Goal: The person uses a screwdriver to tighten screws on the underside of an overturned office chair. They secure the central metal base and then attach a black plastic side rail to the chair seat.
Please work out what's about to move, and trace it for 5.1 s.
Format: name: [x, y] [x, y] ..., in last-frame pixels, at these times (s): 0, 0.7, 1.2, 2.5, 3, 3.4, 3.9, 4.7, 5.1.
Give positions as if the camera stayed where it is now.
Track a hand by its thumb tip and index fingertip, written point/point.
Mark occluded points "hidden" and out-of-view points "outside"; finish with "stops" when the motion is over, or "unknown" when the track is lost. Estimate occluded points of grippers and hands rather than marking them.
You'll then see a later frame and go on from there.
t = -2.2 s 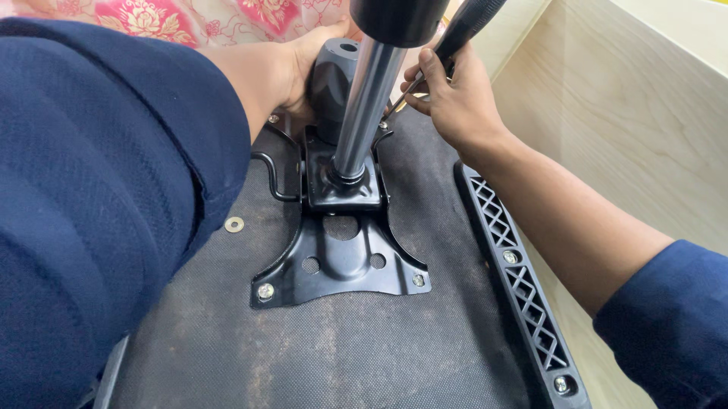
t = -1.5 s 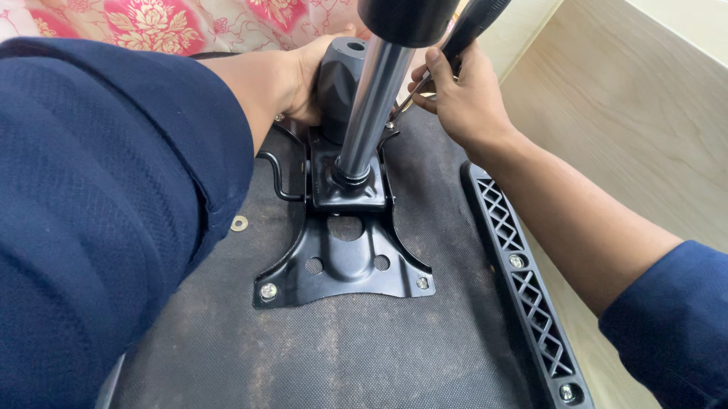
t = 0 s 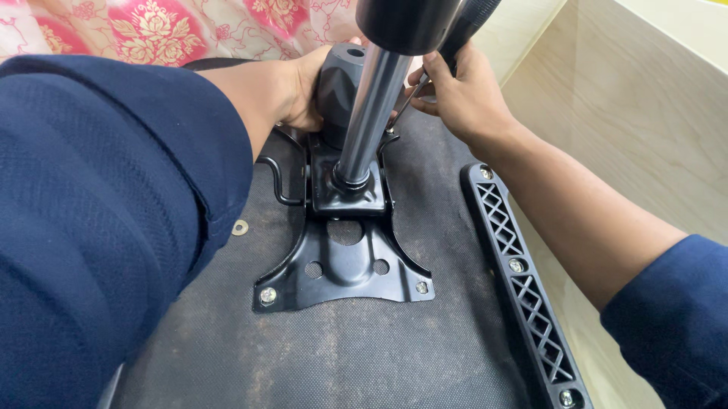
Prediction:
black-handled screwdriver: [448, 51] [435, 64] [436, 64] [445, 69] [452, 82] [461, 89] [447, 83] [445, 87] [443, 88]
left hand: [368, 34]/[394, 89] [306, 73]/[311, 101] [320, 94]/[334, 115] [383, 104]/[337, 73] [389, 126]/[331, 68] [385, 130]/[336, 73] [382, 125]/[332, 70] [378, 123]/[326, 68] [381, 124]/[322, 69]
right hand: [428, 50]/[420, 52] [409, 62]/[407, 65] [407, 63]/[407, 47] [414, 82]/[413, 71] [425, 96]/[424, 91] [431, 96]/[424, 97] [417, 89]/[411, 100] [413, 89]/[409, 100] [407, 94]/[406, 106]

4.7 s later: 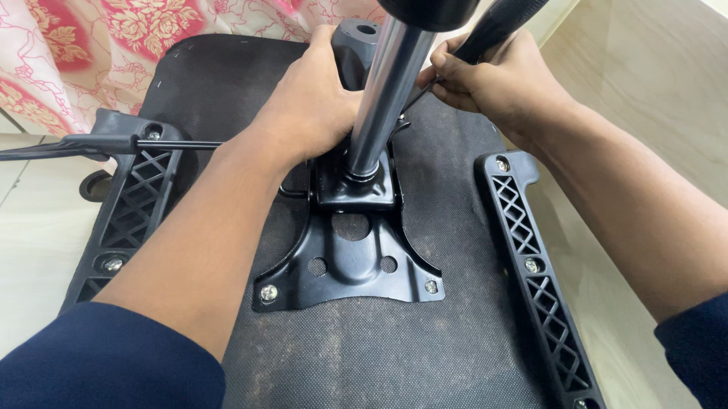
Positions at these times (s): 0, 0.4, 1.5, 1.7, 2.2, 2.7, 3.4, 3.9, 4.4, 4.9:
black-handled screwdriver: [473, 48] [471, 50] [453, 38] [453, 37] [457, 36] [459, 28] [440, 45] [461, 34] stops
right hand: [436, 51]/[430, 64] [429, 57]/[427, 71] [430, 42]/[413, 56] [427, 40]/[412, 50] [429, 34]/[415, 52] [429, 28]/[420, 40] [431, 18]/[416, 33] [421, 28]/[412, 29] [418, 41]/[418, 39] [421, 44]/[427, 47]

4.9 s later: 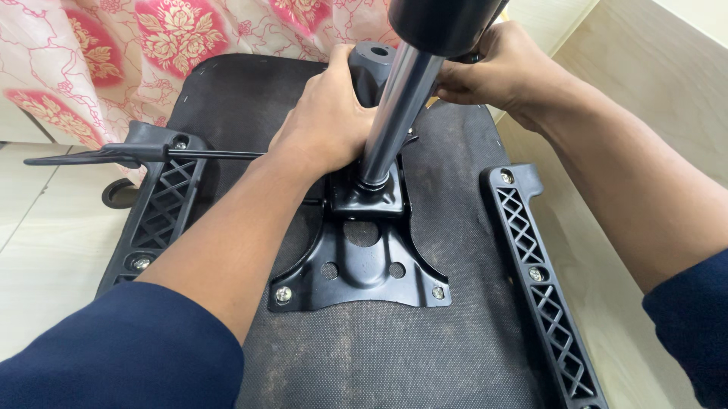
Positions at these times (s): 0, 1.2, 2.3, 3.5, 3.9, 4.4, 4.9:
black-handled screwdriver: [464, 58] [467, 66] [473, 60] [565, 196] [565, 200] stops
black office chair: [361, 233] [361, 233] [361, 233] [353, 238] [354, 240] [363, 243] [367, 248]
left hand: [410, 105]/[352, 51] [413, 106]/[346, 49] [381, 163]/[365, 143] [615, 362]/[537, 254] [593, 361]/[544, 256] [590, 370]/[552, 255] [578, 364]/[543, 257]
right hand: [427, 67]/[432, 70] [432, 76]/[429, 82] [435, 74]/[436, 82] [549, 186]/[527, 163] [547, 190]/[517, 172] [549, 193]/[519, 180] [550, 199]/[520, 187]

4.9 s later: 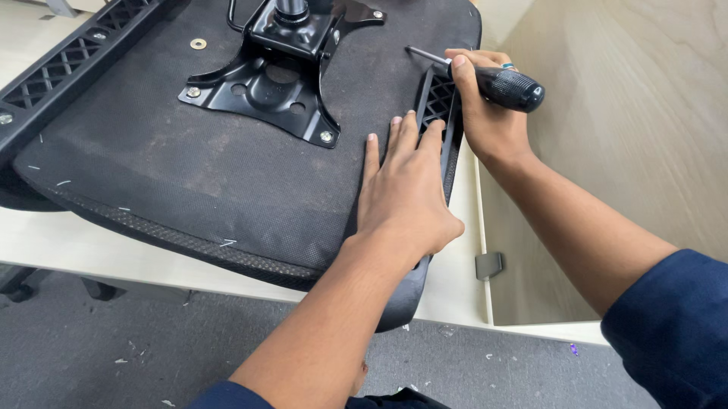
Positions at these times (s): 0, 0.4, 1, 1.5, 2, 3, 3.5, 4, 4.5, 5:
black-handled screwdriver: [483, 80] [490, 76] [481, 64] outside outside outside outside outside outside outside
black office chair: [281, 75] [284, 74] [281, 78] [281, 74] [280, 61] [259, 77] stops
left hand: [438, 223]/[434, 116] [442, 230]/[433, 119] [448, 186]/[430, 86] [460, 151]/[430, 73] [452, 81]/[433, 50] [395, 35]/[379, 8] [392, 20]/[379, 19] [386, 4]/[376, 8] stops
right hand: [458, 62]/[447, 60] [465, 61]/[453, 60] [448, 55]/[444, 47] [436, 5]/outside outside outside outside outside outside outside

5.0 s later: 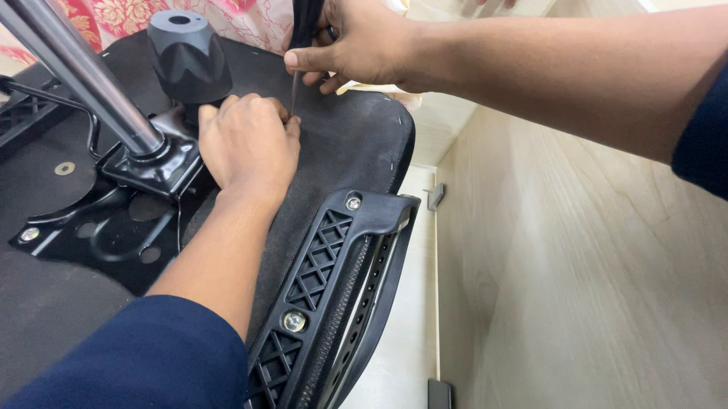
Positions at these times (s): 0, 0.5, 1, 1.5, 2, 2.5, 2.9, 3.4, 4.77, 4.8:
black-handled screwdriver: [303, 34] [306, 17] [298, 27] [296, 25] [292, 33] [286, 44] [288, 47] [289, 45] [294, 42] [294, 42]
right hand: [289, 61]/[303, 57] [279, 26]/[294, 51] [279, 37]/[294, 27] [271, 29]/[292, 35] [274, 34]/[297, 50] [279, 35]/[301, 51] [281, 36]/[304, 49] [287, 39]/[306, 52] [297, 35]/[312, 52] [298, 36]/[315, 53]

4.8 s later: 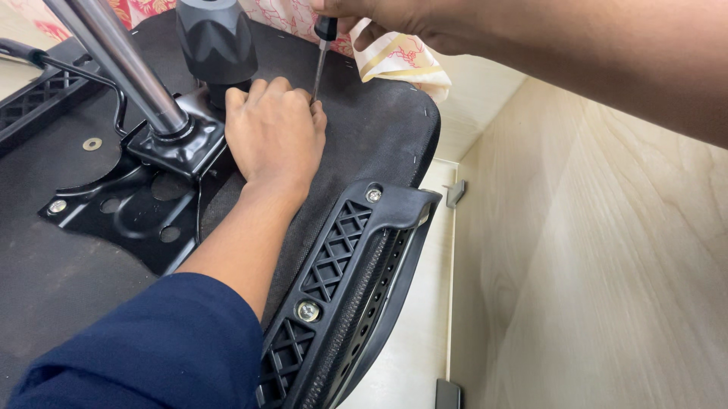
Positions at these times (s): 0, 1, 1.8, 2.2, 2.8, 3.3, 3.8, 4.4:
black-handled screwdriver: [326, 27] [317, 27] [325, 25] [323, 17] [328, 6] stops
right hand: [331, 21]/[346, 40] [325, 16]/[341, 34] [327, 6]/[349, 32] [331, 8]/[346, 35] [315, 18]/[345, 24] [315, 40]/[331, 29] [318, 47]/[309, 21] [308, 45]/[338, 43]

